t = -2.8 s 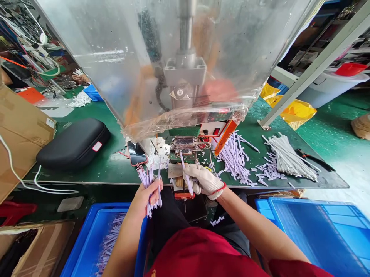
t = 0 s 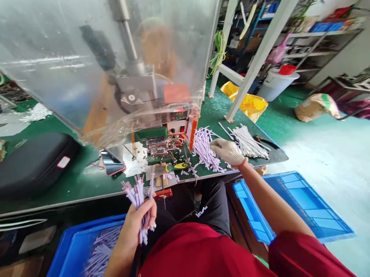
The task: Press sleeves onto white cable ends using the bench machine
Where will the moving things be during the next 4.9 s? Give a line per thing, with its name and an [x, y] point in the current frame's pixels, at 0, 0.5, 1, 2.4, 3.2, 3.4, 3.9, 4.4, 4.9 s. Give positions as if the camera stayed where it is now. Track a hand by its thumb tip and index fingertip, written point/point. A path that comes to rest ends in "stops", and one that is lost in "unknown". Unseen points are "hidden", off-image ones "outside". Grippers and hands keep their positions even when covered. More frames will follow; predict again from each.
bundle of white cables: [140, 208] [124, 204] [125, 196] hidden [150, 168] [144, 173] [128, 194] [129, 194] [134, 187]
short white cable: hidden hidden [172, 174] [161, 169] [161, 167] [153, 170] [139, 187] [140, 186] [151, 183]
left hand: [153, 197]/[155, 202] [128, 186]/[132, 195] [130, 179]/[133, 182] unknown
right hand: [212, 146]/[211, 147] [220, 140]/[220, 142] [168, 162]/[171, 173] [163, 162]/[165, 168] [223, 145]/[219, 141] [207, 156]/[205, 154] [159, 161]/[162, 167] [158, 157]/[161, 164] [158, 170]/[160, 169]

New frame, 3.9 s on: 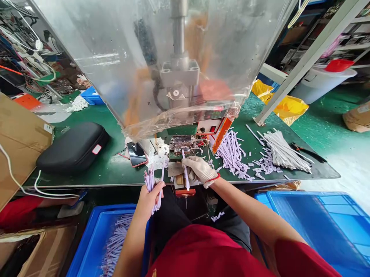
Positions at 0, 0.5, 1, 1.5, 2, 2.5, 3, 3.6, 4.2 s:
bundle of white cables: [151, 189] [152, 188] [158, 182] [141, 188] [174, 169] [156, 182] [150, 186] [149, 187] [155, 184]
short white cable: [161, 183] [163, 182] [176, 181] [152, 179] hidden hidden hidden hidden hidden
short white cable: [186, 170] [185, 168] [184, 169] [184, 169] [184, 169] [165, 181] [161, 181] [160, 183] [171, 176]
short white cable: hidden hidden hidden hidden hidden [252, 166] [197, 174] [184, 167] [183, 168]
left hand: [164, 180]/[164, 187] [165, 181]/[165, 187] [172, 186]/[163, 196] [157, 186]/[155, 188] [187, 165]/[183, 170] [168, 175]/[167, 181] [162, 178]/[162, 185] [160, 178]/[161, 186] [168, 182]/[164, 192]
right hand: [182, 159]/[184, 166] [181, 156]/[184, 163] [185, 170]/[185, 168] [241, 161]/[236, 163] [229, 148]/[230, 149] [248, 151]/[245, 145] [196, 165]/[197, 179] [181, 157]/[181, 168] [182, 161]/[186, 164]

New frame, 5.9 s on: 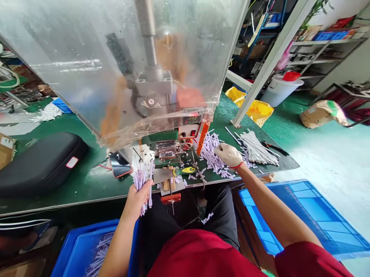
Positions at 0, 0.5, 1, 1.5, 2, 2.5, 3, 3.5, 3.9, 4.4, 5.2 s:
bundle of white cables: [140, 186] [137, 191] [138, 194] [137, 195] [136, 195] [139, 192] [128, 202] [161, 176] [141, 189] [138, 196] [151, 190]
short white cable: [151, 185] [147, 187] [148, 190] [148, 189] [146, 192] [152, 185] [143, 191] hidden hidden hidden hidden
short white cable: hidden [191, 168] [228, 141] [174, 175] [170, 172] [169, 174] [168, 173] [170, 174] [150, 182] [147, 185] [166, 182]
short white cable: hidden hidden hidden hidden hidden hidden hidden [204, 171] [176, 178] [169, 172] [170, 172]
left hand: [152, 178]/[153, 184] [148, 182]/[150, 188] [150, 183]/[151, 189] [149, 183]/[150, 190] [147, 185]/[149, 192] [152, 184]/[152, 194] [147, 194]/[147, 199] [171, 170]/[168, 174] [152, 177]/[152, 183] [149, 183]/[149, 190] [161, 193]/[154, 200]
right hand: [216, 149]/[217, 151] [193, 162]/[195, 166] [230, 134]/[232, 136] [170, 165]/[174, 169] [167, 162]/[170, 166] [167, 160]/[172, 166] [216, 142]/[215, 148] [206, 172]/[206, 172] [171, 167]/[175, 173] [167, 162]/[170, 168] [176, 162]/[179, 170]

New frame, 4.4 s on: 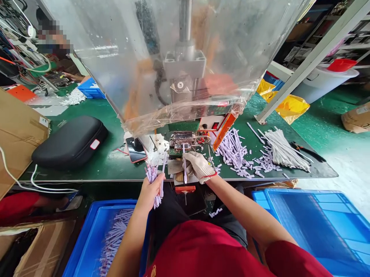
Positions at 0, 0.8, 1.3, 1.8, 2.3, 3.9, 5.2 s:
bundle of white cables: [153, 183] [171, 179] [175, 174] [171, 170] [153, 182] [165, 171] [70, 262]
short white cable: [163, 174] [184, 174] hidden hidden hidden hidden hidden
short white cable: [184, 164] [185, 164] [185, 164] [176, 165] [162, 176] hidden hidden
short white cable: hidden hidden hidden [236, 166] [186, 165] [182, 167] hidden
left hand: [165, 172]/[163, 179] [177, 184]/[169, 189] [178, 164]/[172, 171] [178, 161]/[177, 168] [163, 171]/[164, 176] [175, 160]/[175, 169] [95, 222]/[100, 224]
right hand: [183, 154]/[185, 160] [195, 155]/[196, 163] [226, 148]/[229, 149] [234, 155]/[233, 161] [184, 157]/[187, 166] [209, 177]/[206, 175] [223, 184]/[214, 178]

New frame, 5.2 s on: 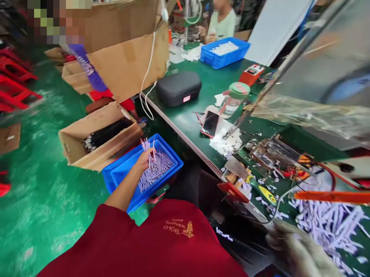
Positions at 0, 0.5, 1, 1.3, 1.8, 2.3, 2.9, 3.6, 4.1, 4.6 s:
bundle of white cables: [149, 154] [182, 168] stops
short white cable: hidden hidden hidden hidden outside [263, 187] [256, 173] [255, 174] [252, 175] [248, 171]
right hand: [291, 236]/[277, 218] [236, 227]/[229, 230] [343, 235]/[333, 234] [344, 210]/[329, 200] outside [269, 176]/[263, 185] [260, 164]/[253, 171] [265, 170]/[258, 178] [329, 224]/[328, 237] [361, 244]/[351, 249]

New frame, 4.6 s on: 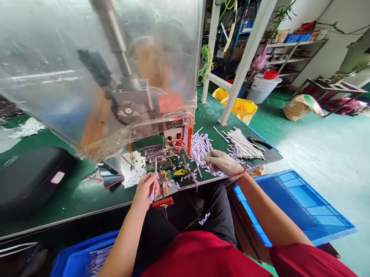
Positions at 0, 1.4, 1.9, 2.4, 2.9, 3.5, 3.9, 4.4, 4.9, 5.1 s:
short white cable: [154, 181] [149, 190] [124, 202] [153, 171] [140, 178] [118, 194] [123, 195] [142, 193] [143, 180] [149, 174]
short white cable: [209, 163] [162, 178] [162, 178] [163, 175] [150, 180] [130, 197] [134, 198] [154, 190] [147, 180] [152, 173]
short white cable: hidden hidden hidden hidden [212, 138] [162, 177] stops
left hand: [159, 172]/[158, 177] [151, 190]/[147, 199] [138, 199]/[136, 201] [164, 170]/[162, 175] [151, 174]/[150, 182] [129, 188]/[130, 197] [135, 190]/[137, 197] [152, 195]/[146, 205] [155, 177]/[154, 180] [164, 171]/[163, 175]
right hand: [205, 158]/[208, 162] [154, 172]/[159, 175] [224, 142]/[223, 146] [203, 142]/[202, 141] [207, 141]/[208, 141] [158, 168]/[162, 173] [157, 166]/[162, 170] [168, 164]/[172, 170] [204, 138]/[203, 139] [203, 136]/[203, 137]

